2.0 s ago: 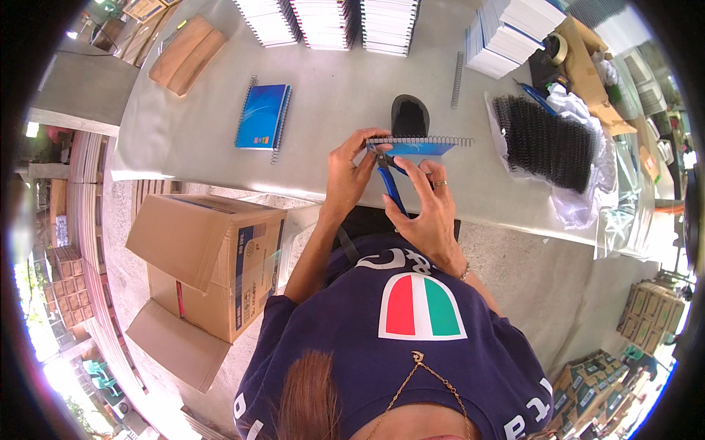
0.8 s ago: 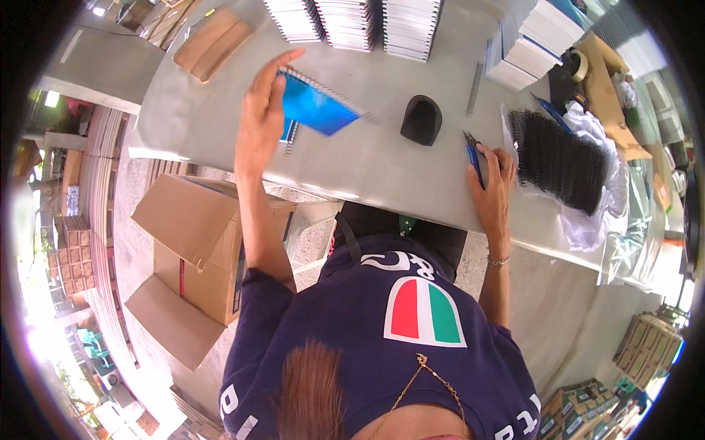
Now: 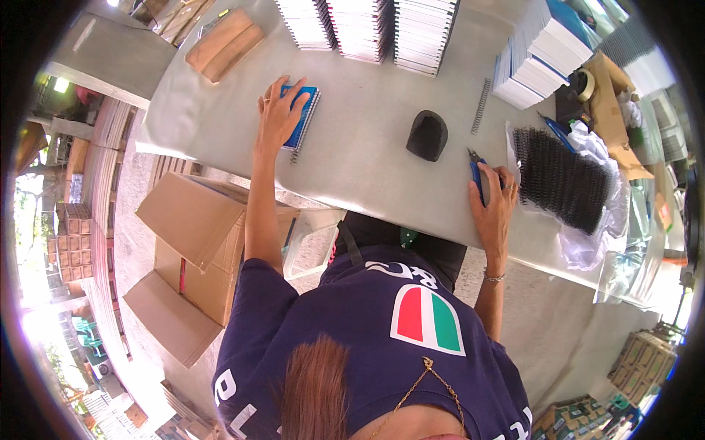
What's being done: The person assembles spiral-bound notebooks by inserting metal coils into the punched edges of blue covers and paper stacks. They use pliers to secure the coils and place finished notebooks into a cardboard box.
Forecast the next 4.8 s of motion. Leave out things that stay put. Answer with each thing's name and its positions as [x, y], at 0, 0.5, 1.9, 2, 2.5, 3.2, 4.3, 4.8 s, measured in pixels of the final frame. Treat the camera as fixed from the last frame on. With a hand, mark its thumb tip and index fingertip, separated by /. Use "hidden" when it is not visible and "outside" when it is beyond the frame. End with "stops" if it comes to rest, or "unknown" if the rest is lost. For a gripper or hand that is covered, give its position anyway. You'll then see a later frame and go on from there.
blue notebook: hidden hidden [484, 117] [474, 154] [393, 174] stops
left hand: [305, 93]/[304, 78] [305, 95]/[307, 81] [452, 115]/[484, 83] [441, 141]/[458, 124] [383, 172]/[393, 164] [432, 199]/[409, 178] [429, 195]/[414, 177] [422, 189]/[410, 172]
right hand: [473, 186]/[483, 167] [489, 174]/[502, 156] [527, 130]/[524, 100] [503, 166]/[508, 140] [571, 203]/[575, 207] [595, 216]/[598, 216] [446, 192]/[447, 182] [440, 200]/[442, 187]

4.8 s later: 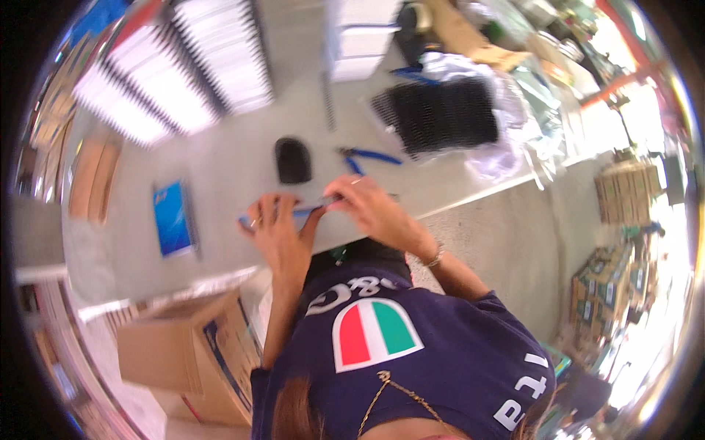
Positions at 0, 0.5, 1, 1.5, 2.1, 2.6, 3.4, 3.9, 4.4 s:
blue notebook: [289, 214] [280, 214] [278, 206] [259, 215] [258, 217] [253, 215] [292, 222] [285, 225] [284, 233]
black rubber pad: [293, 161] [293, 161] [293, 161] [284, 164] [320, 193] [310, 229] [320, 193] [324, 202] [313, 223]
black spiral coil: [361, 199] [360, 194] [355, 189] [326, 212] [311, 227] [320, 234] [358, 209] [322, 230] [328, 246]
left hand: [316, 210]/[297, 203] [300, 206]/[285, 197] [282, 212]/[249, 197] [264, 217]/[235, 198] [268, 219]/[235, 197] [270, 221]/[237, 195] [279, 218]/[258, 201] [277, 230]/[254, 203] [279, 238]/[259, 209]
right hand: [336, 211]/[331, 199] [319, 208]/[319, 198] [311, 213]/[311, 201] [293, 196]/[279, 165] [326, 206]/[318, 208] [325, 235]/[314, 224] [338, 192]/[338, 196] [338, 200]/[340, 205] [351, 230]/[349, 218]

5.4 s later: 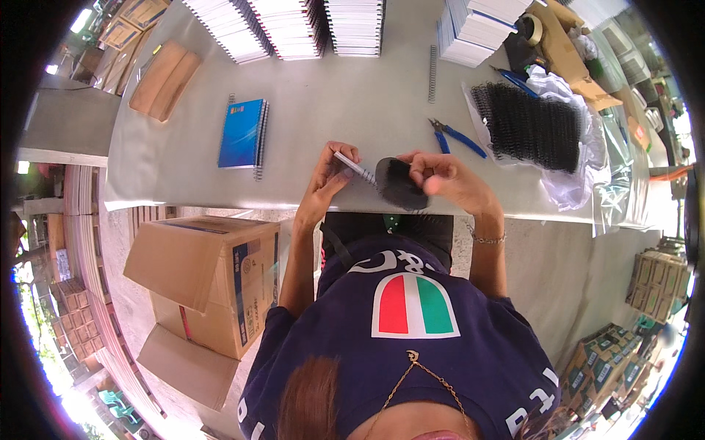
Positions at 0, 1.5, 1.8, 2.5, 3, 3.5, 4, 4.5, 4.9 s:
blue notebook: [358, 173] [377, 186] [383, 168] [379, 156] [368, 150] [338, 149] [227, 132] [239, 135] [241, 133]
blue-handled pliers: [449, 135] [449, 135] [447, 129] [369, 193] [358, 200] [396, 177] [442, 147] stops
black rubber pad: [401, 184] [389, 150] [375, 112] stops
black spiral coil: [388, 190] [386, 188] [394, 162] [382, 142] [369, 140] [331, 128] [206, 127] [221, 129] [224, 126]
left hand: [350, 175]/[347, 157] [357, 169]/[349, 151] [357, 167]/[346, 148] [347, 167]/[345, 152] [339, 173]/[338, 153] [298, 159]/[293, 146] [205, 146]/[204, 149] [215, 152]/[212, 155] [217, 153]/[215, 154]
right hand: [418, 185]/[418, 184] [399, 131]/[400, 142] [435, 134]/[447, 112] [368, 213]/[371, 175] [360, 217]/[360, 183] [391, 188]/[389, 164] [435, 153]/[442, 133] [535, 71]/[537, 60] [561, 20]/[560, 10]

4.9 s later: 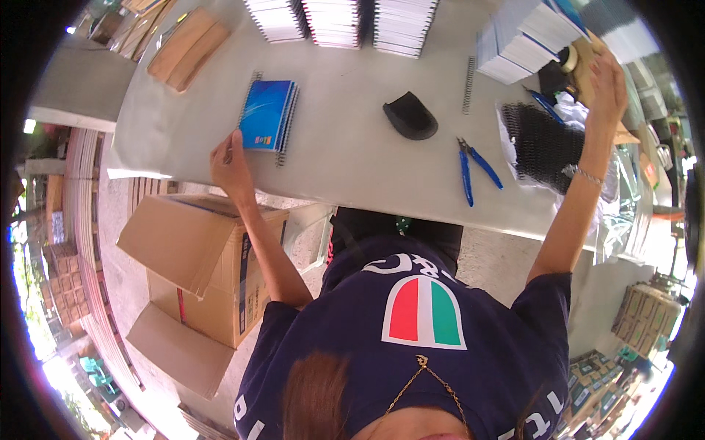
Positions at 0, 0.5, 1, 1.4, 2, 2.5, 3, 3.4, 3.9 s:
blue notebook: hidden [591, 36] [439, 168] [377, 158] [374, 172] [375, 170] [377, 173] [379, 173] [381, 164]
black spiral coil: hidden hidden hidden hidden hidden [579, 157] [448, 180] [452, 182] [458, 179]
left hand: [237, 132]/[233, 132] [235, 129]/[217, 122] [413, 165]/[432, 154] [363, 173]/[385, 167] [411, 193]/[390, 171] [423, 190]/[392, 173] [415, 183]/[396, 167] [415, 186]/[397, 166] [402, 169]/[397, 146]
right hand: [601, 60]/[601, 49] [589, 36]/[591, 33] [455, 180]/[458, 162] [549, 176]/[563, 170] [579, 174]/[579, 170] [588, 169]/[582, 153] [432, 182]/[437, 169] [428, 184]/[433, 172] [432, 172]/[435, 166]

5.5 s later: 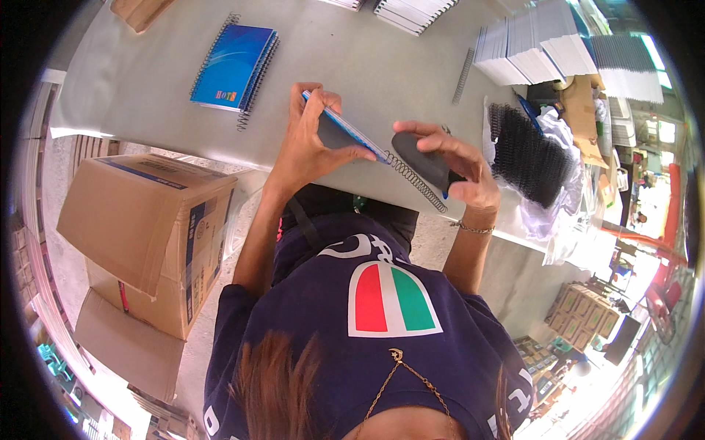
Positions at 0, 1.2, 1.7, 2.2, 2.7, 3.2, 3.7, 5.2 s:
blue notebook: [345, 130] [347, 128] [361, 127] [358, 130] [359, 140] [351, 137] [327, 126] [321, 123]
black rubber pad: [422, 159] [407, 157] [457, 146] [415, 170] [447, 166] [422, 157] [410, 151] [381, 127]
black spiral coil: [414, 180] [392, 180] [402, 141] [402, 140] [432, 183] [411, 191] [359, 166] [342, 144]
left hand: [370, 159]/[338, 109] [367, 153]/[346, 110] [371, 139]/[359, 106] [375, 136]/[360, 107] [384, 162]/[355, 122] [366, 155]/[345, 120] [327, 134]/[323, 100] [319, 135]/[320, 95]
right hand: [446, 193]/[410, 143] [404, 171]/[392, 135] [427, 160]/[438, 124] [403, 185]/[397, 157] [458, 186]/[423, 137] [402, 172]/[396, 136] [387, 169]/[380, 134] [358, 130]/[364, 109]

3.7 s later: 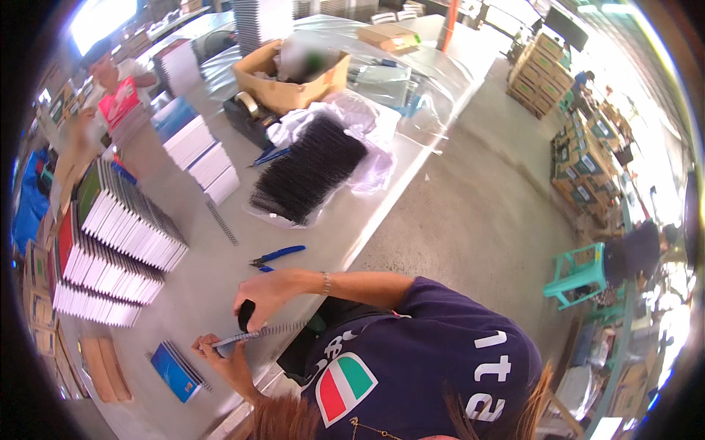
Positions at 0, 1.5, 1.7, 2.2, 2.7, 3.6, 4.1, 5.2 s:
blue notebook: [233, 342] [229, 346] [233, 341] [234, 342] [230, 349] [234, 325] [240, 323] [231, 337]
blue-handled pliers: [272, 258] [272, 258] [272, 258] [272, 258] [272, 258] [272, 258] [261, 295] [257, 339]
black rubber pad: [246, 315] [234, 318] [226, 326] [227, 320] [219, 341] [217, 290] stops
black spiral coil: [272, 330] [250, 337] [248, 335] [240, 341] [246, 345] [230, 312] [235, 311] [216, 328]
left hand: [241, 343]/[214, 339] [238, 350]/[209, 341] [230, 348]/[202, 341] [217, 348]/[208, 339] [216, 351]/[197, 338] [223, 335]/[213, 330] [226, 337]/[217, 332] [223, 362]/[212, 356]
right hand: [255, 333]/[240, 319] [235, 331]/[228, 315] [234, 341]/[224, 326] [228, 339]/[224, 326] [221, 345]/[210, 343] [245, 281]/[235, 242] [274, 310]/[257, 280] [265, 339]/[254, 330]

